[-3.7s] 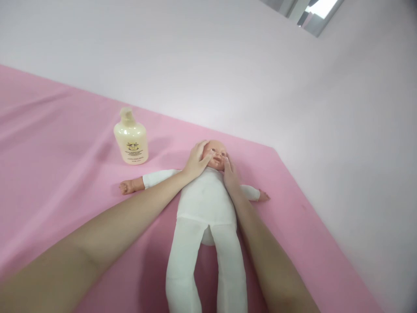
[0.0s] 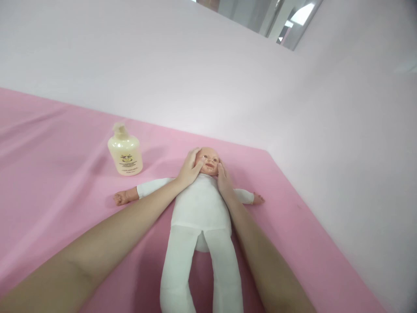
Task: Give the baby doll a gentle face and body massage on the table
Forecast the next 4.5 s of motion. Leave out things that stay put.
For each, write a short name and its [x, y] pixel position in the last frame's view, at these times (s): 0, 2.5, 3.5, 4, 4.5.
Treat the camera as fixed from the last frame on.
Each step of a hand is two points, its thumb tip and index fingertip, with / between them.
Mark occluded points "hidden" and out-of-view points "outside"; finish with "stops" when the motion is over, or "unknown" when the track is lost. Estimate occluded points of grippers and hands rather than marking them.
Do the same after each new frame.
baby doll in white bodysuit: [201, 215] [201, 215] [200, 214] [199, 207] [200, 201]
left hand: [204, 159]/[202, 149] [197, 156]/[201, 149] [199, 158]/[206, 151] [205, 166]/[208, 156] [176, 150]/[188, 139]
right hand: [219, 163]/[217, 156] [222, 163]/[218, 158] [221, 165]/[220, 156] [211, 168]/[218, 155] [213, 181]/[214, 164]

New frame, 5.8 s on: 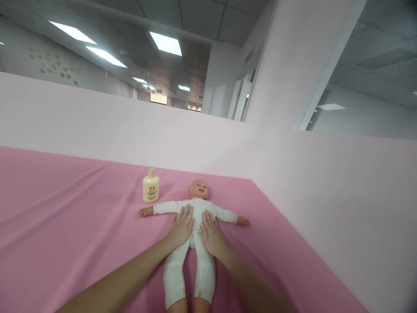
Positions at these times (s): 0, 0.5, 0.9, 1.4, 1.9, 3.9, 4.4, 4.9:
left hand: [192, 218]/[193, 207] [195, 230]/[200, 213] [185, 215]/[183, 206] [178, 213]/[178, 206] [180, 211]/[185, 206] [182, 215]/[177, 206] [182, 202]/[180, 192] [184, 206]/[184, 198]
right hand: [201, 224]/[203, 213] [195, 223]/[194, 210] [199, 214]/[206, 204] [208, 208]/[212, 205] [189, 229]/[191, 213] unknown

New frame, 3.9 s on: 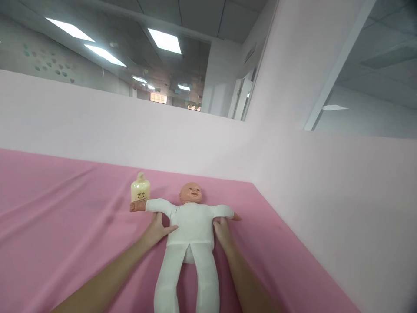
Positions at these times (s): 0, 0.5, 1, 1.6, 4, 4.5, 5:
left hand: [175, 223]/[170, 212] [175, 208]/[175, 197] [177, 212]/[178, 203] [179, 216]/[183, 203] stops

